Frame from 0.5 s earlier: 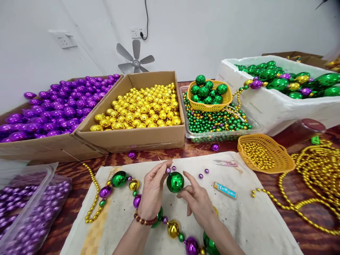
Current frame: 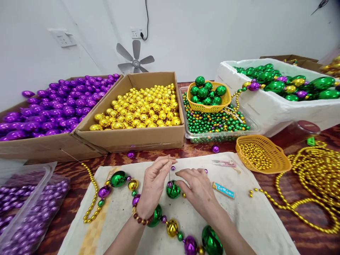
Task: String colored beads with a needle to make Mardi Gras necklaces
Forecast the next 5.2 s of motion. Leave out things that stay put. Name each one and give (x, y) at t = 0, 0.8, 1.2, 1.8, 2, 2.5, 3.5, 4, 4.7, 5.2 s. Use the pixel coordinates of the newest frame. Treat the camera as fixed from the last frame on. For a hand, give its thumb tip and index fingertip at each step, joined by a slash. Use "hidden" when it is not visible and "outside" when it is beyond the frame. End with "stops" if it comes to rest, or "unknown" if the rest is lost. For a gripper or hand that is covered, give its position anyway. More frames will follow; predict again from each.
large green bead: (173, 190) (171, 197) (171, 200) (173, 202) (173, 202) (173, 202) (173, 202) (173, 202) (183, 190) (185, 184)
long beading needle: (169, 160) (168, 161) (178, 167) (172, 183) (168, 179) (170, 179) (186, 159) (169, 105) hidden (228, 11)
shiny gold bead: hidden hidden hidden (159, 153) (158, 151) (159, 152) (188, 173) (176, 130) hidden (220, 52)
left hand: (172, 163)/(177, 162) (179, 118)/(173, 121) (174, 115)/(172, 110) (154, 151)/(156, 146) (153, 150)/(155, 147) (155, 154)/(156, 146) (175, 169)/(178, 170) unknown
right hand: (179, 180)/(174, 177) (170, 185)/(164, 189) (180, 193)/(173, 192) (181, 202)/(174, 201) (181, 205)/(173, 204) (180, 202)/(174, 201) (191, 187)/(186, 184) (181, 149)/(176, 146) unknown

